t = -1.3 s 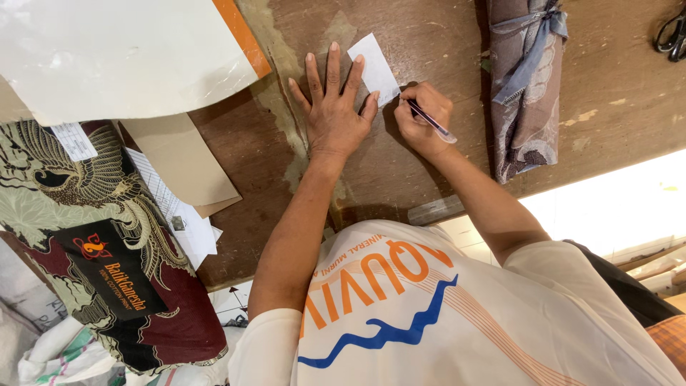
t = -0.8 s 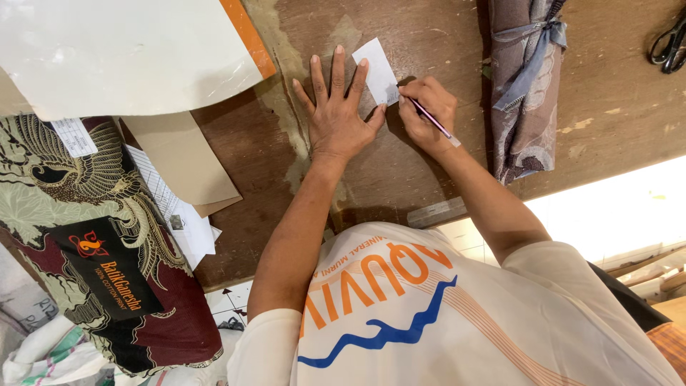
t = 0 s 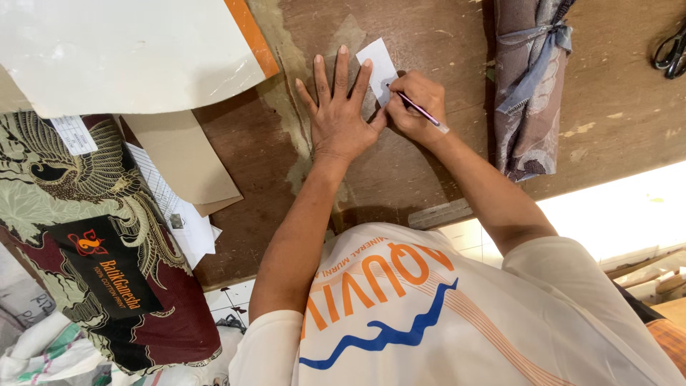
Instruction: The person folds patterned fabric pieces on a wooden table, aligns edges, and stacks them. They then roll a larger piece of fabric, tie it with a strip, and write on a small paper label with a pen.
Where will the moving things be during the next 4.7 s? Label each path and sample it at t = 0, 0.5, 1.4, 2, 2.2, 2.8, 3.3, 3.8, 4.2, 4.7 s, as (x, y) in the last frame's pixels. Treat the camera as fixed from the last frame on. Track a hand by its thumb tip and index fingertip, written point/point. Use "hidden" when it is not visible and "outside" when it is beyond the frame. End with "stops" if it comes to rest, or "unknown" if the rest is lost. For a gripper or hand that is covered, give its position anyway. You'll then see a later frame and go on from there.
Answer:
dark ballpoint pen: (419, 109) (418, 106) (430, 111) (426, 116) (431, 116) (455, 125) (418, 121) outside hidden hidden
small white paper label: (378, 71) (378, 71) (378, 71) (378, 71) (378, 71) (378, 71) (324, 152) (239, 217) (239, 232) hidden
left hand: (385, 111)/(371, 62) (386, 112)/(370, 62) (385, 111)/(369, 63) (387, 112)/(370, 63) (387, 112)/(370, 63) (387, 97)/(356, 53) (311, 173)/(307, 163) (224, 239)/(215, 233) (220, 248)/(213, 246) (205, 236)/(200, 227)
right hand: (394, 92)/(391, 88) (394, 86)/(394, 83) (406, 86)/(405, 84) (400, 98)/(398, 93) (400, 102)/(398, 99) (439, 97)/(443, 90) (388, 146)/(392, 133) (10, 181)/outside outside (101, 263)/(112, 252)

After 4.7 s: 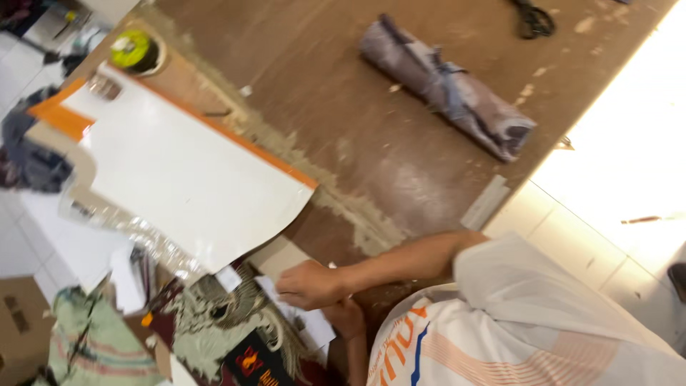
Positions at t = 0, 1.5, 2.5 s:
small white paper label: hidden (513, 52) (471, 52)
left hand: (339, 284)/(333, 280) (515, 38)/(518, 38) (470, 33)/(471, 32)
right hand: (282, 302)/(286, 296) (532, 20)/(531, 25) (599, 13)/(602, 10)

